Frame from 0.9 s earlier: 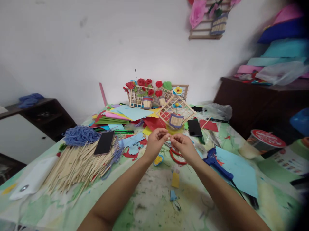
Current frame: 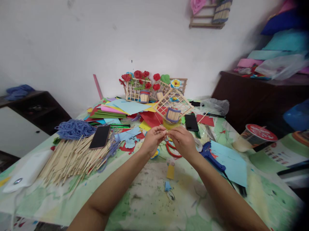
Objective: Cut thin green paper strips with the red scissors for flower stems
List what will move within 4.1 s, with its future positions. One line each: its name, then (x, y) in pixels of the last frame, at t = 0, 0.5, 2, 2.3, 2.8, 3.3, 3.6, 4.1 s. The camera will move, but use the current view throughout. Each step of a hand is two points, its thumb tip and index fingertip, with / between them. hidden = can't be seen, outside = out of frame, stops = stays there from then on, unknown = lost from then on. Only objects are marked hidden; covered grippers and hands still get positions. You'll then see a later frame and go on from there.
thin wooden stick: (164, 130) (167, 132) (170, 135) (173, 134) (174, 135) (175, 135) (173, 134) (167, 132)
small yellow paper strip: (167, 133) (169, 135) (174, 137) (176, 137) (176, 141) (177, 143) (176, 141) (167, 134)
left hand: (168, 132)/(164, 130) (170, 138)/(168, 135) (172, 142)/(171, 139) (173, 145)/(173, 141) (174, 146)/(173, 143) (176, 143)/(174, 141) (174, 137)/(172, 136) (169, 133)/(166, 133)
right hand: (169, 134)/(165, 135) (170, 135)/(170, 140) (172, 133)/(172, 135) (174, 131)/(175, 136) (175, 131)/(176, 133) (176, 129)/(177, 131) (174, 130)/(175, 134) (168, 134)/(168, 137)

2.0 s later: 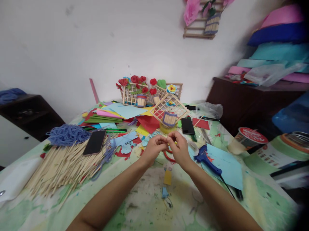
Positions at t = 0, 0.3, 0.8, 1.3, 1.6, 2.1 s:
small yellow paper strip: (170, 141) (172, 141) (172, 145) (174, 147) (172, 145) (164, 138)
left hand: (168, 147)/(168, 143) (170, 149)/(169, 146) (170, 150)/(170, 147) (172, 147)/(170, 145) (170, 141)/(168, 141) (165, 137)/(163, 137)
right hand: (168, 138)/(169, 140) (171, 135)/(171, 140) (171, 135)/(172, 137) (172, 133)/(173, 136) (170, 134)/(171, 139) (164, 138)/(165, 142)

